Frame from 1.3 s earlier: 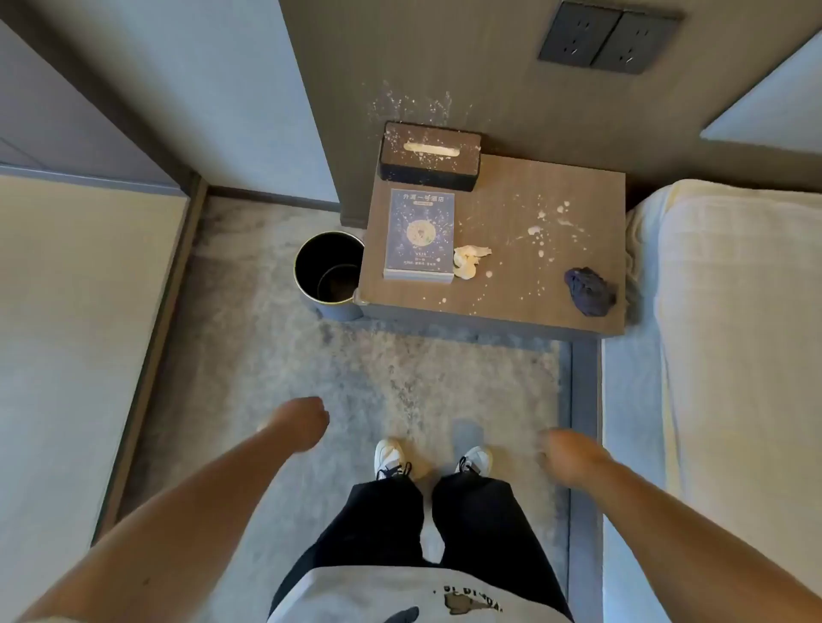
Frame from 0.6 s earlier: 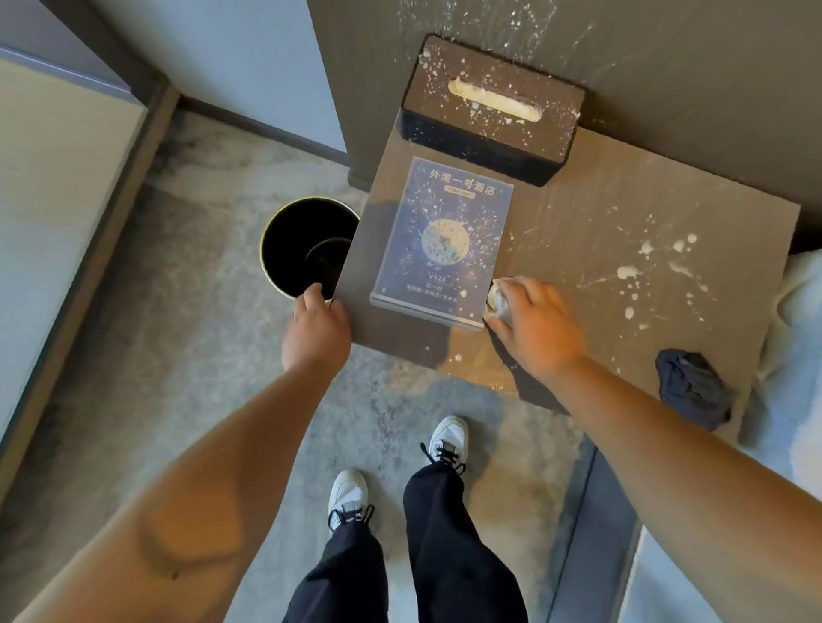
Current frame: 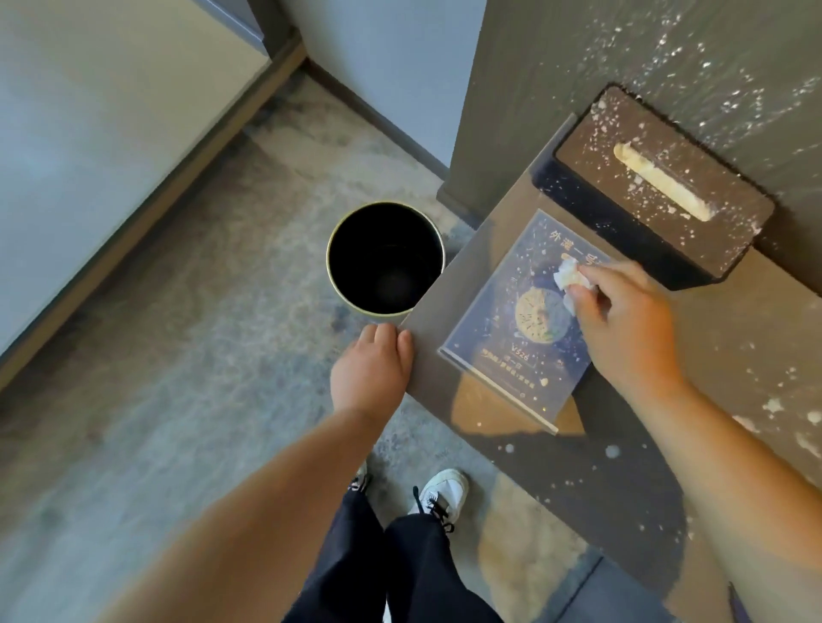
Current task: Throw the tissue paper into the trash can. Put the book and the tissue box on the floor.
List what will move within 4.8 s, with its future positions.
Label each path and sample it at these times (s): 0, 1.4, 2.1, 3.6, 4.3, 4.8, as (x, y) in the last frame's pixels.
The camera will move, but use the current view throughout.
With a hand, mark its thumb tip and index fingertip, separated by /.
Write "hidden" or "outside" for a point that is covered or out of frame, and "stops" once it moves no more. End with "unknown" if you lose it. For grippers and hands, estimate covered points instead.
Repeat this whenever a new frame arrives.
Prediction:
crumpled white tissue paper: (570, 277) (395, 292) stops
blue book-like sign: (533, 317) (533, 317) (537, 311) (243, 459) stops
left hand: (399, 330)/(389, 348) (401, 328)/(390, 342) (464, 312)/(471, 321) (232, 492)/(236, 494) (238, 485)/(243, 485) (233, 486)/(241, 492)
right hand: (576, 289)/(576, 270) (605, 353)/(610, 348) (593, 351)/(580, 356) (273, 437)/(272, 447) (275, 434)/(276, 439) (274, 434)/(279, 442)

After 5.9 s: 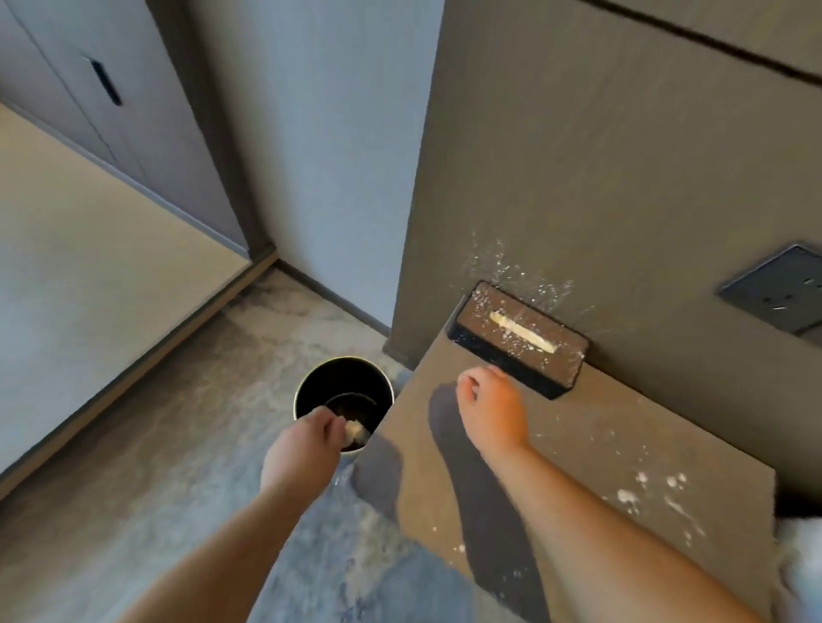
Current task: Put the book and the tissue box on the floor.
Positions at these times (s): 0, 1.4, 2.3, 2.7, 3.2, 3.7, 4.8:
dark brown tissue box: (520, 337) (438, 346) (232, 575) (250, 562) (249, 561) (250, 546) (250, 546)
left hand: (336, 417)/(331, 442) (372, 362)/(380, 372) outside (223, 612)/(221, 613) (225, 610)/(226, 614) (215, 611)/(205, 617) (386, 450)/(368, 433)
right hand: (469, 377)/(459, 386) (476, 344)/(501, 349) (260, 537)/(280, 514) (270, 531)/(288, 509) (268, 528)/(282, 510) (257, 522)/(275, 500) outside/(677, 606)

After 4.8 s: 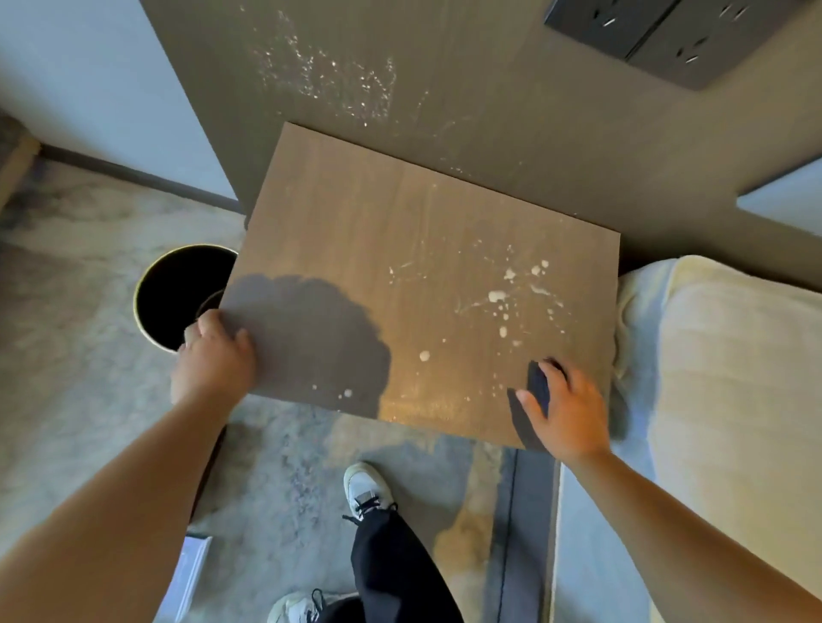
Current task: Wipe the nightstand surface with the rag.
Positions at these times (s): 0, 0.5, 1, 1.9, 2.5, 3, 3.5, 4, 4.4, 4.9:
dark gray rag: (543, 384) (532, 365) (300, 140) (288, 200) (330, 357) (412, 175) (370, 319) (323, 377) (305, 392) (484, 204)
left hand: (237, 331)/(214, 321) (233, 309)/(218, 335) (237, 310)/(224, 334) (236, 313)/(223, 334) stops
right hand: (524, 392)/(542, 370) (525, 373)/(531, 358) (300, 146)/(304, 134) (301, 203)/(295, 193) (340, 376)/(326, 363) (418, 182)/(416, 171) (379, 333)/(372, 319) (330, 391)/(320, 372) (318, 406)/(301, 394) (492, 206)/(492, 197)

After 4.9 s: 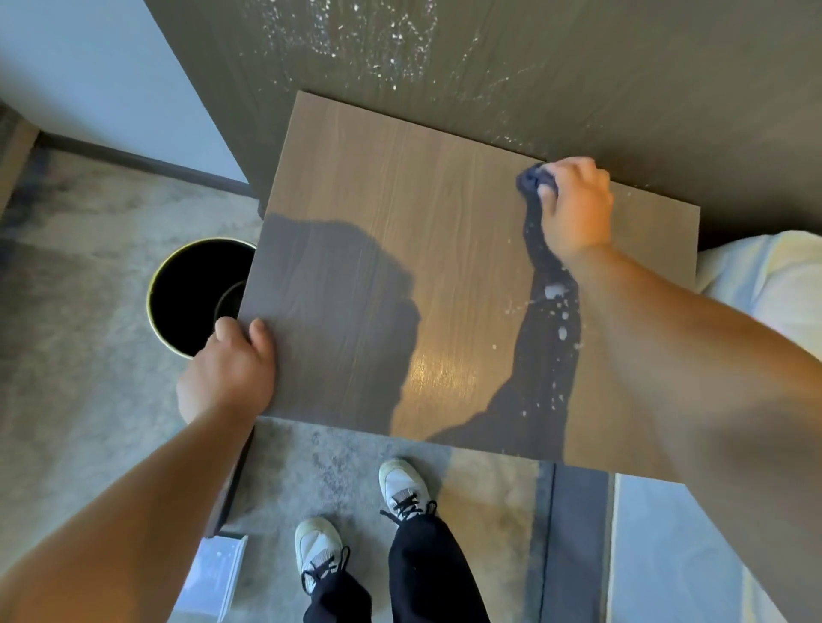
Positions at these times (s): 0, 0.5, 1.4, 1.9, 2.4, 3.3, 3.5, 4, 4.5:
dark gray rag: (538, 180) (493, 300) (578, 300) (610, 193) (545, 356) (660, 220) (644, 194) (626, 284) (592, 455)
left hand: (254, 320)/(237, 347) (255, 319)/(236, 348) (359, 317)/(335, 279) (392, 314)/(362, 280) stops
right hand: (550, 182)/(548, 171) (502, 320)/(495, 303) (580, 307)/(576, 289) (618, 199)/(615, 186) (550, 377)/(544, 360) (662, 225)/(660, 212) (650, 200)/(650, 188) (633, 298)/(629, 281) (600, 470)/(589, 456)

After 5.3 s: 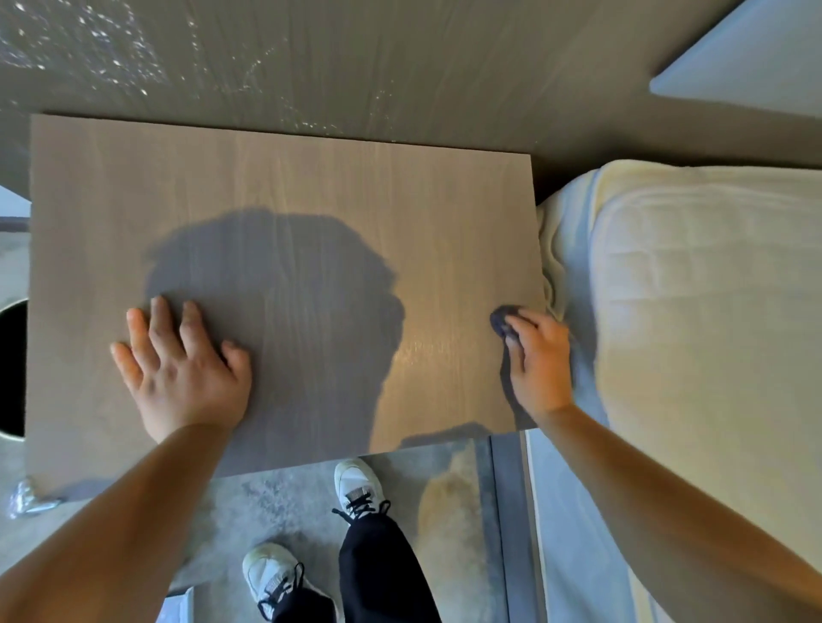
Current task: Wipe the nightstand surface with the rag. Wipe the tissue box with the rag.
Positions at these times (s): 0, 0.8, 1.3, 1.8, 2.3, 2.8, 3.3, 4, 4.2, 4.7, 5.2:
dark brown tissue box: hidden hidden (121, 553) (121, 553) (121, 553) (126, 546) (122, 542) (105, 565) (109, 559) stops
dark gray rag: (509, 321) (440, 425) (239, 529) outside (135, 508) (134, 486) (133, 479) (46, 620) outside (81, 523) (94, 480)
left hand: (227, 348)/(183, 312) (209, 375)/(193, 335) outside outside (135, 620)/(139, 612) (127, 592)/(117, 589) (129, 595)/(96, 607) (115, 596)/(101, 594) (120, 591)/(105, 591) (115, 594)/(103, 590) (109, 596)/(98, 592)
right hand: (516, 337)/(512, 322) (446, 431)/(433, 414) (241, 540)/(217, 539) outside (125, 514)/(128, 508) (124, 488)/(123, 479) (123, 480)/(127, 474) (53, 617)/(36, 621) outside/(41, 621) (82, 526)/(78, 521) (87, 484)/(87, 474)

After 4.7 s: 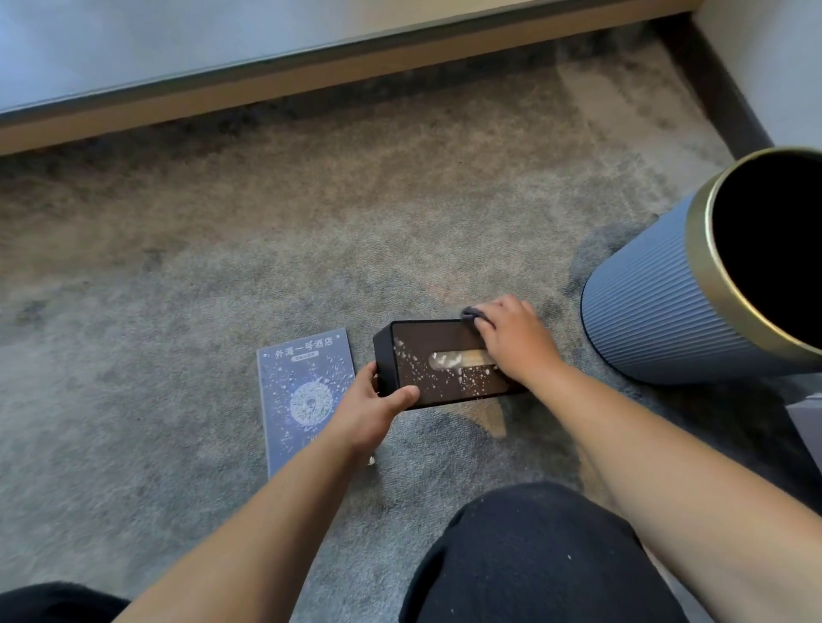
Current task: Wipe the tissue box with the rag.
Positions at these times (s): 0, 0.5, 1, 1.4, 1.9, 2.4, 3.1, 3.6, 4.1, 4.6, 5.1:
dark gray rag: (475, 315) (529, 314) (395, 341) (409, 335) (424, 350) (531, 340) (522, 366) (501, 396) (418, 391) (508, 368) (466, 394)
left hand: (420, 391)/(400, 364) (423, 387)/(404, 362) (420, 397)/(416, 368) (418, 398)/(418, 366) (415, 400)/(415, 374) (413, 403)/(414, 376) (408, 398)/(413, 378) (395, 373)/(411, 374) (407, 349)/(425, 378) (405, 356)/(407, 379) (405, 357)/(411, 380)
right hand: (478, 318)/(472, 310) (531, 310)/(532, 304) (397, 344)/(393, 334) (413, 344)/(410, 333) (428, 355)/(429, 343) (535, 337)/(537, 337) (525, 363)/(526, 362) (502, 393)/(499, 383) (421, 402)/(425, 390) (511, 377)/(514, 374) (467, 397)/(469, 391)

